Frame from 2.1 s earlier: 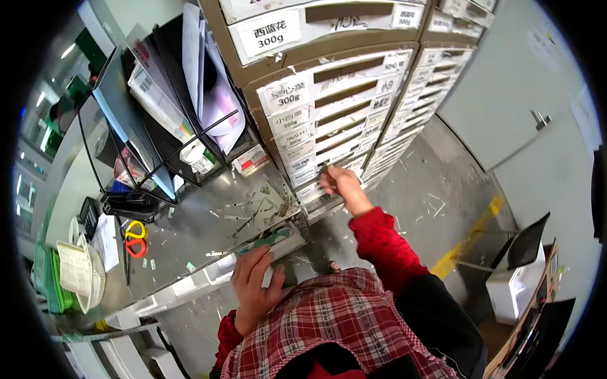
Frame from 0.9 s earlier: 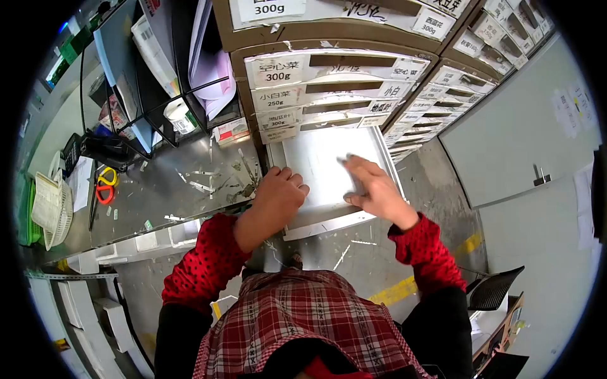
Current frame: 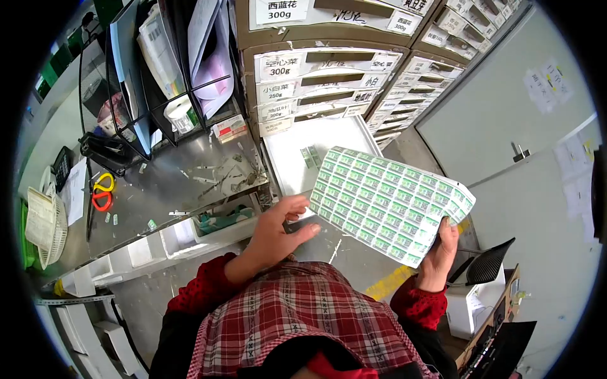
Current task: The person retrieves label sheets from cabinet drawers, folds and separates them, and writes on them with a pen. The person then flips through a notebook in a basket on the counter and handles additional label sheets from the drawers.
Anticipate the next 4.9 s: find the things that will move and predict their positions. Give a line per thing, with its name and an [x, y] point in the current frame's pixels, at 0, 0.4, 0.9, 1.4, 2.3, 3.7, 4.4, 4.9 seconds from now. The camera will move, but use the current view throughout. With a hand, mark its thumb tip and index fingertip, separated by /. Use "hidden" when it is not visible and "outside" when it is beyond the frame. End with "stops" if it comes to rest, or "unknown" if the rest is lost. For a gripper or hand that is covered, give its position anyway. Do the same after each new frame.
large green label sheet: [387, 204] [384, 226] [385, 246] [300, 259] [249, 185] [237, 209] [251, 209] [245, 222]
left hand: [309, 224]/[306, 197] [299, 207]/[308, 191] [313, 238]/[331, 241] [274, 240]/[316, 175] [162, 204]/[177, 195] [159, 200]/[149, 169] [170, 210]/[163, 188] [187, 217]/[182, 209]
right hand: [444, 217]/[439, 202] [443, 233]/[431, 214] [415, 270]/[408, 238] [383, 231]/[397, 181] [352, 164]/[352, 154] [343, 171]/[349, 145] [361, 194]/[364, 173] [345, 219]/[349, 210]

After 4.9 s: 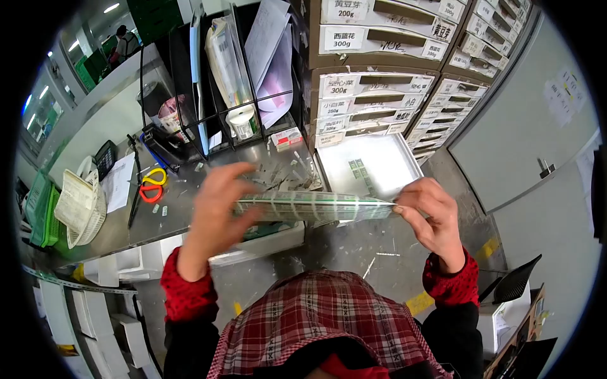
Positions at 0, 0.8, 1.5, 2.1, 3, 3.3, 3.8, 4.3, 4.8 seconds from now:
large green label sheet: [315, 207] [356, 203] [310, 240] [293, 241] [298, 212] [297, 202] [294, 175] [295, 165] [280, 163]
narrow strip of green labels: hidden hidden hidden hidden hidden [340, 148] [369, 161] [378, 222] [380, 319]
left hand: [258, 203]/[256, 194] [234, 213]/[224, 202] [298, 206]/[300, 196] [289, 195]/[290, 191] [275, 159]/[291, 148] [272, 139]/[287, 133] [267, 104]/[284, 100] [269, 93]/[288, 91] [247, 91]/[261, 87]
right hand: [396, 207]/[400, 200] [420, 209]/[432, 210] [320, 189]/[313, 163] [311, 196]/[312, 191] [336, 178]/[335, 169] [337, 181]/[340, 152] [331, 184]/[334, 155] [337, 204]/[340, 182] [361, 277]/[364, 264]

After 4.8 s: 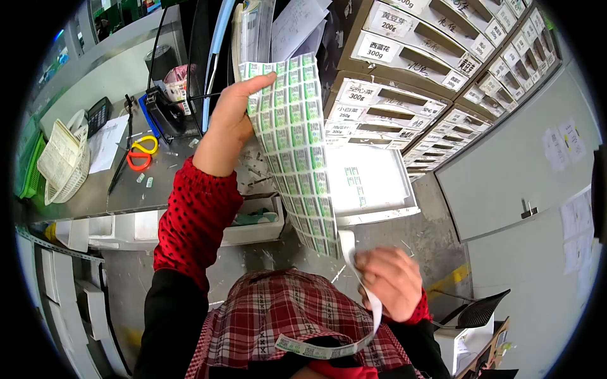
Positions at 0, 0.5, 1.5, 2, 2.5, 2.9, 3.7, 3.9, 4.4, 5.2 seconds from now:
white plastic cabinet drawer: [368, 184] [368, 184] [353, 182] [287, 196] hidden hidden hidden hidden hidden hidden
large green label sheet: [294, 156] [242, 124] [80, 243] [47, 265] [83, 234] [96, 186] [108, 191] [108, 186] [103, 189] [102, 190]
narrow strip of green labels: [372, 327] [414, 191] hidden hidden hidden hidden hidden hidden hidden hidden
black pen: [118, 174] [118, 174] [118, 174] [118, 174] [118, 157] [119, 142] [108, 162] [110, 166] stops
left hand: [270, 76]/[283, 75] [180, 78]/[188, 70] [55, 257]/[52, 249] [50, 282]/[48, 286] [95, 258]/[91, 249] [110, 212]/[109, 206] [105, 219]/[101, 197] [107, 215]/[101, 194] [101, 207]/[99, 196] [99, 202]/[99, 195]
right hand: [356, 284]/[363, 272] [417, 186]/[410, 192] [367, 217]/[369, 228] [271, 166]/[276, 160] [114, 177]/[121, 170] [112, 144]/[117, 136] [100, 164]/[101, 171] [104, 170]/[103, 171] stops

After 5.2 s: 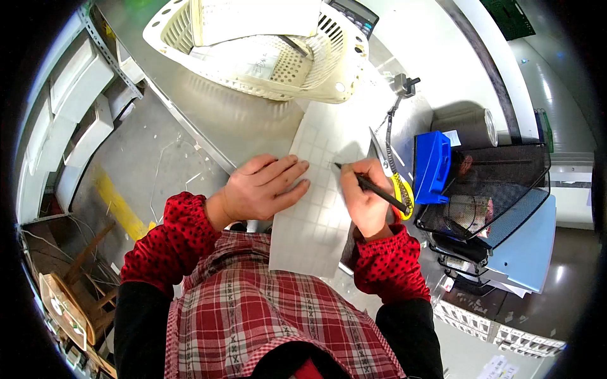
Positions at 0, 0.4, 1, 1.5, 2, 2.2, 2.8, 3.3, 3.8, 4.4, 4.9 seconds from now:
large green label sheet: [318, 188] [318, 188] [317, 186] [321, 184] [300, 192] [282, 198] [349, 220] [383, 194] [371, 198] [372, 247] outside
black pen: [372, 188] [367, 192] [366, 200] [384, 198] [389, 156] stops
left hand: [289, 189]/[301, 182] [287, 191]/[301, 183] [286, 192]/[301, 183] [285, 193]/[301, 181] [253, 211]/[270, 203] [246, 211]/[252, 205] [291, 236]/[310, 237] [339, 220]/[350, 187] [341, 235]/[371, 207] [339, 286]/[353, 285] [225, 21]/[244, 15]
right hand: [343, 169]/[350, 173] [340, 173]/[347, 178] [337, 182]/[346, 186] [358, 175]/[365, 186] [404, 170]/[361, 188] [352, 192]/[349, 205] [414, 211]/[420, 188] [452, 228]/[455, 214] [425, 247]/[440, 230] [401, 275]/[413, 277] [367, 230]/[365, 230]

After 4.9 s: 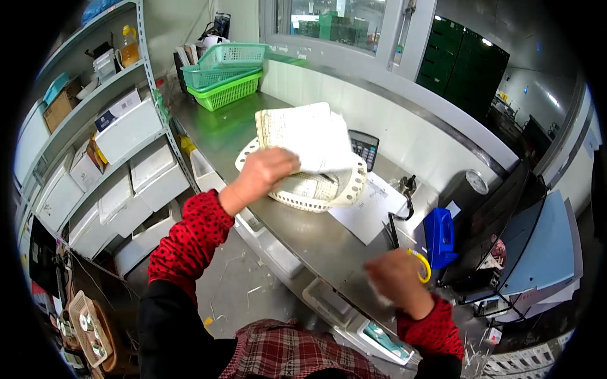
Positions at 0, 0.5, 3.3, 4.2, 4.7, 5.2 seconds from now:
large green label sheet: [318, 147] [307, 182] stops
left hand: [286, 168]/[293, 165] [310, 187]/[311, 178] unknown
right hand: [374, 273]/[371, 271] [339, 288]/[341, 283] unknown

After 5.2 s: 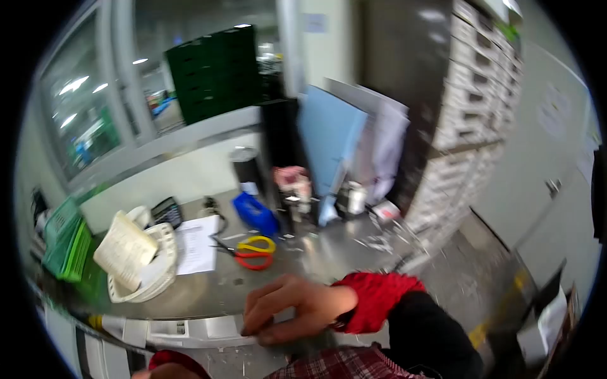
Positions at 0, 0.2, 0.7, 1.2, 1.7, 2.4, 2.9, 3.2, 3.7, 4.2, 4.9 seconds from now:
white drawer labeled 西蓝花 300g: hidden [517, 151] [464, 138] [498, 163] [485, 172] stops
short green label sheet: hidden hidden hidden [503, 142] [502, 140] [486, 103] [488, 104] [488, 125] [502, 150] [503, 145] [504, 144]
white-backed label sheet: hidden hidden hidden [451, 201] [451, 201] [450, 186] [473, 175] [482, 175] [507, 172] stops
left hand: outside [347, 330]/[340, 332] [458, 247]/[461, 246] [488, 181]/[485, 159] [479, 144]/[480, 141] [471, 115]/[465, 112] [472, 117]/[467, 112] [471, 139]/[468, 132] [464, 159]/[469, 150] stops
right hand: [264, 341]/[248, 332] [488, 362]/[466, 368] [475, 137]/[472, 125] [524, 186]/[526, 177] [523, 137]/[519, 130] [510, 171]/[505, 163] [515, 159]/[516, 155] [515, 169]/[513, 166] [516, 172]/[511, 173] [518, 172]/[513, 171] [520, 171]/[516, 171]

